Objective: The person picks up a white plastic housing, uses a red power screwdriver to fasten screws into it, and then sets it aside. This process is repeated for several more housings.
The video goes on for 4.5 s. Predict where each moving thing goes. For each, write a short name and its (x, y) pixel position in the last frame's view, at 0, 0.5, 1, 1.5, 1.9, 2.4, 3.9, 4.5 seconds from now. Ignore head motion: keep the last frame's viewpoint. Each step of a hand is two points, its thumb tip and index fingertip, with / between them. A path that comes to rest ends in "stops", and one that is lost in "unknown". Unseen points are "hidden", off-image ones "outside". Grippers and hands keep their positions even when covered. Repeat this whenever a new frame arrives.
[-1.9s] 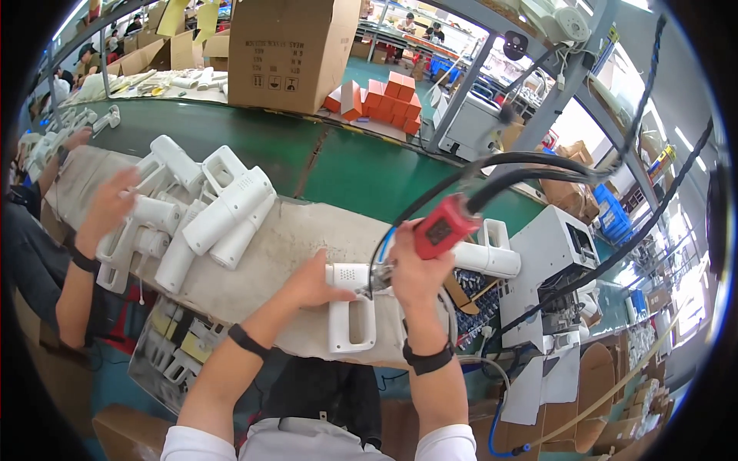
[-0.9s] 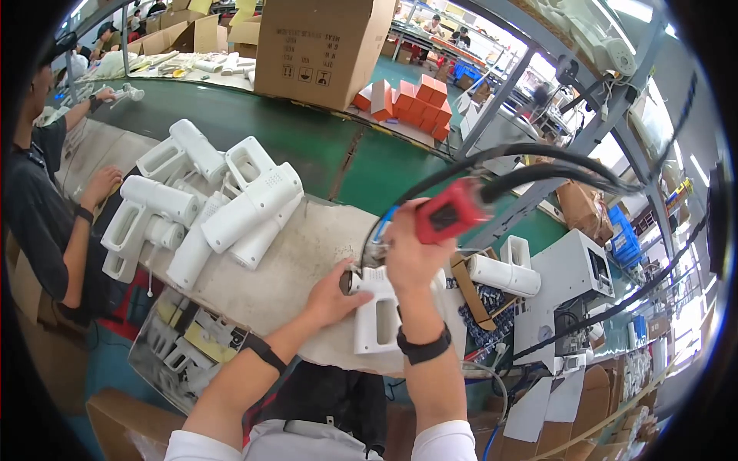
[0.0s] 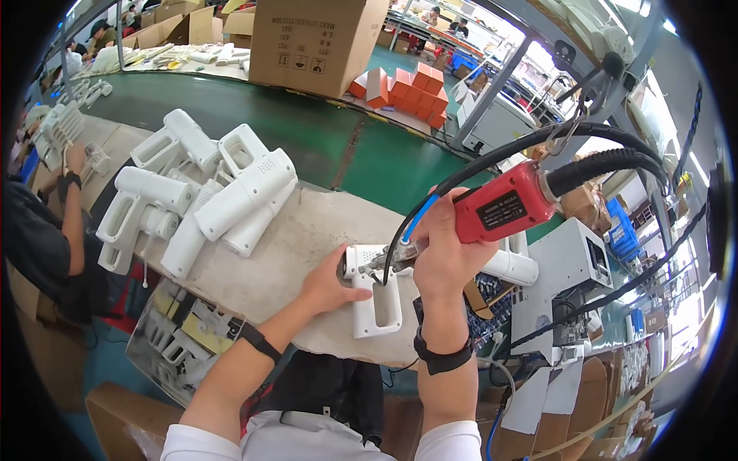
red power screwdriver: (484, 213) (430, 213) (506, 247) (476, 243) (464, 234) (504, 226) (534, 286) (564, 290)
white plastic housing: (378, 279) (379, 291) (383, 246) (380, 248) (370, 246) (342, 256) hidden hidden
white plastic housing: (244, 191) (244, 191) (244, 191) (244, 191) (244, 191) (244, 191) (247, 186) (332, 265)
left hand: (367, 296)/(343, 246) (374, 303)/(346, 251) (367, 275)/(347, 228) (366, 276)/(346, 229) (363, 277)/(349, 233) (324, 277)/(316, 236) (229, 242)/(221, 188) (327, 336)/(329, 302)
right hand: (429, 194)/(429, 197) (395, 205)/(396, 214) (468, 231)/(470, 231) (438, 228)/(444, 230) (410, 227)/(417, 228) (468, 212)/(463, 220) (499, 272)/(502, 266) (534, 269)/(536, 262)

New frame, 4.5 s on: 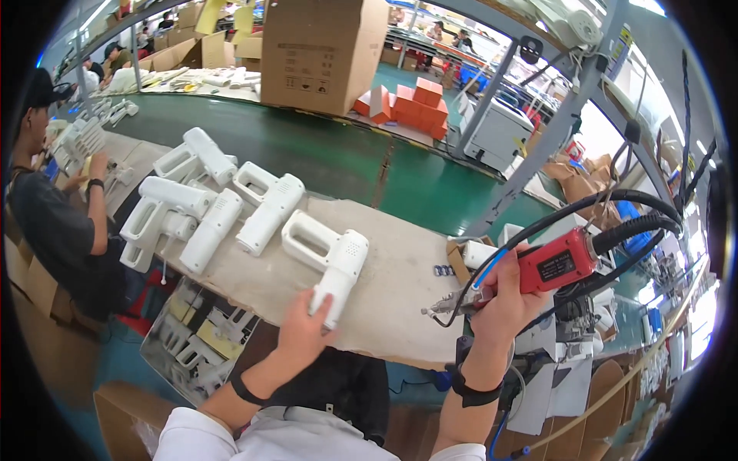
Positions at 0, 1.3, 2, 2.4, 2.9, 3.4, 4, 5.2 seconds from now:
red power screwdriver: (542, 267) (486, 243) (475, 248) (466, 201) (430, 202) (461, 223) (445, 186) (413, 199)
white plastic housing: (334, 263) (351, 285) (354, 293) (372, 296) (369, 296) (379, 289) (382, 288) (375, 294)
left hand: (330, 331)/(332, 297) (397, 315)/(396, 288) (367, 308)/(377, 262) (366, 315)/(360, 274) (369, 316)/(361, 272) (379, 307)/(369, 269) (363, 298)/(351, 263) (367, 299)/(349, 256)
right hand: (507, 248)/(511, 242) (461, 226)/(462, 234) (447, 238)/(450, 244) (430, 189)/(435, 195) (398, 197)/(403, 204) (425, 213)/(427, 219) (406, 176)/(412, 177) (375, 189)/(382, 194)

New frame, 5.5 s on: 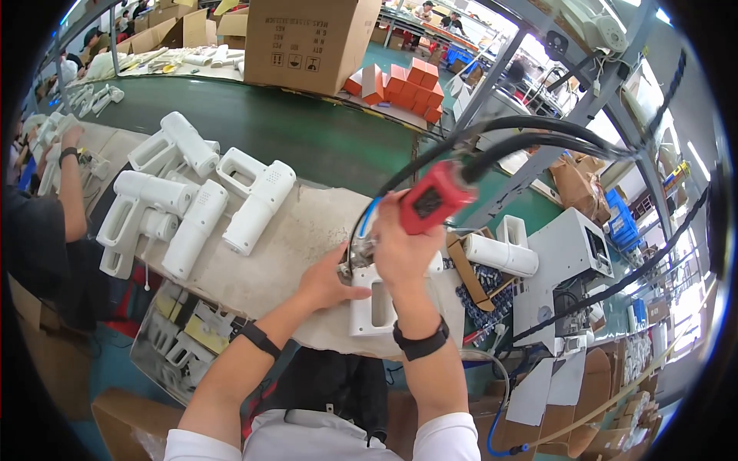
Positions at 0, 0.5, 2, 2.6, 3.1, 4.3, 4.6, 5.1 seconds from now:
red power screwdriver: (428, 205) (426, 203) (460, 227) (532, 224) (506, 205) (469, 208) stops
white plastic housing: (376, 288) (374, 291) (368, 242) (340, 270) (455, 438) hidden hidden hidden
left hand: (367, 296)/(347, 251) (367, 296)/(344, 246) (365, 267)/(350, 228) (321, 287)/(315, 247) (403, 422)/(425, 404) (308, 305)/(308, 297) (313, 308)/(312, 300) (317, 305)/(317, 297)
right hand: (386, 193)/(390, 200) (389, 198)/(392, 208) (410, 219)/(414, 225) (498, 214)/(496, 219) (492, 242)/(502, 233) (379, 302)/(380, 304) (382, 301)/(381, 306) (391, 299)/(391, 307)

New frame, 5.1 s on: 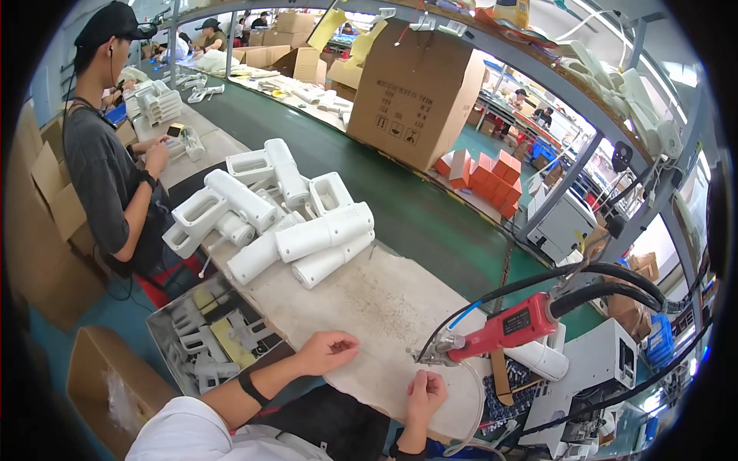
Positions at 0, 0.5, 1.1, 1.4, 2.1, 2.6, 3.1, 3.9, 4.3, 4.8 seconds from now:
red power screwdriver: (505, 328) (505, 328) (505, 328) (505, 328) (505, 328) (503, 303) (562, 358) (555, 352) (535, 330) (556, 342)
white plastic housing: (324, 229) (324, 229) (324, 229) (324, 229) (324, 229) (333, 226) (383, 310) (390, 333) (385, 333) (384, 331)
left hand: (354, 353)/(357, 346) (353, 351)/(355, 345) (355, 353)/(359, 344) (365, 394)/(380, 364) outside (314, 257)/(316, 218) (351, 354)/(365, 318) (424, 382)/(426, 351) (423, 381)/(425, 347) (428, 377)/(426, 345)
right hand: (422, 370)/(419, 377) (418, 370)/(417, 376) (424, 370)/(421, 376) (385, 394)/(398, 380) (322, 460)/(319, 425) (476, 312)/(522, 293) (542, 345)/(555, 334) (548, 326)/(554, 326) (521, 306)/(519, 310) (541, 319)/(538, 322)

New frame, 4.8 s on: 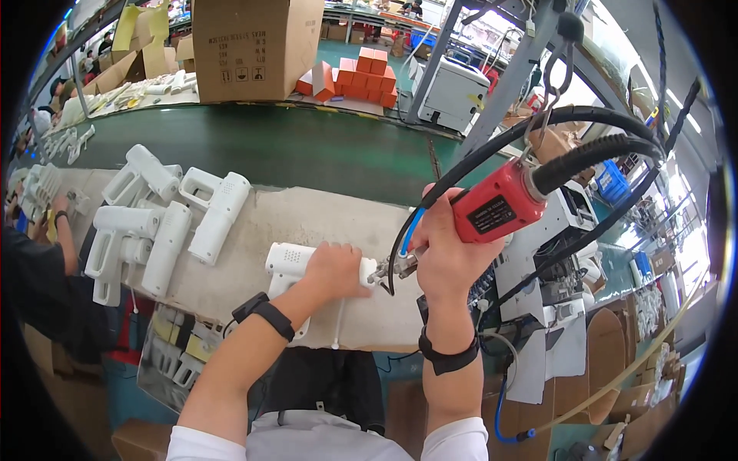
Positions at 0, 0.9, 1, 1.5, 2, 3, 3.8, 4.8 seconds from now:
red power screwdriver: (484, 210) (385, 151) (369, 150) (349, 170) (369, 191) (311, 153) (298, 179) (313, 186)
white plastic housing: (302, 271) (335, 284) (335, 284) (337, 284) (340, 276) (333, 277) (335, 278) (342, 281)
left hand: (368, 296)/(350, 265) (332, 304)/(316, 265) (335, 304)/(319, 264) (342, 301)/(327, 256) (345, 293)/(326, 255) (329, 288)/(317, 260) (335, 288)/(314, 246) (340, 293)/(310, 242)
right hand: (431, 192)/(430, 196) (365, 155)/(372, 160) (355, 155)/(360, 161) (344, 170)/(350, 177) (357, 190)/(359, 196) (302, 160)/(305, 164) (293, 183)/(297, 184) (304, 190)/(310, 196)

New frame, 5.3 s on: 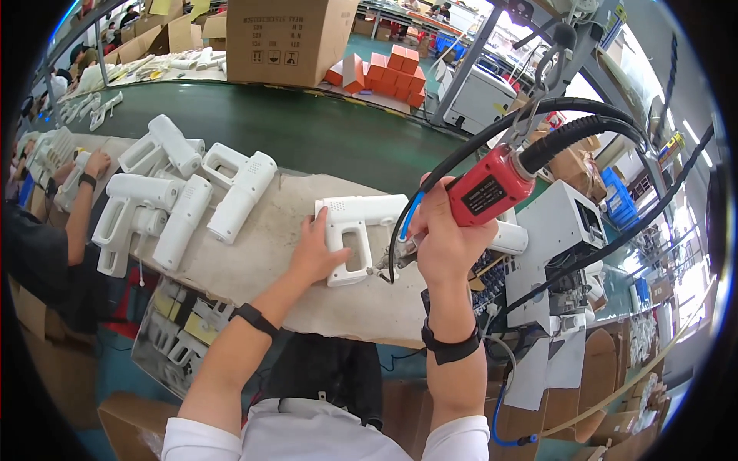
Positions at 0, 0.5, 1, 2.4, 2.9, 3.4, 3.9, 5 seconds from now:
red power screwdriver: (479, 195) (452, 197) (382, 196) (526, 229) (544, 235) (542, 220) (491, 198) (461, 212)
white plastic housing: (357, 225) (356, 226) (336, 226) hidden hidden hidden hidden hidden
white plastic housing: hidden hidden hidden (227, 164) (301, 211) (342, 250) (324, 267) (337, 273)
left hand: (346, 253)/(321, 207) (346, 253)/(323, 209) (345, 253)/(326, 210) (235, 212)/(230, 169) (274, 268)/(279, 225) (364, 302)/(385, 273) (382, 289)/(372, 257) (344, 286)/(345, 241)
right hand: (434, 177)/(430, 181) (408, 183)/(409, 190) (345, 193)/(346, 197) (485, 205)/(484, 204) (502, 210)/(501, 207) (506, 198)/(502, 201) (455, 181)/(456, 188) (427, 202)/(429, 211)

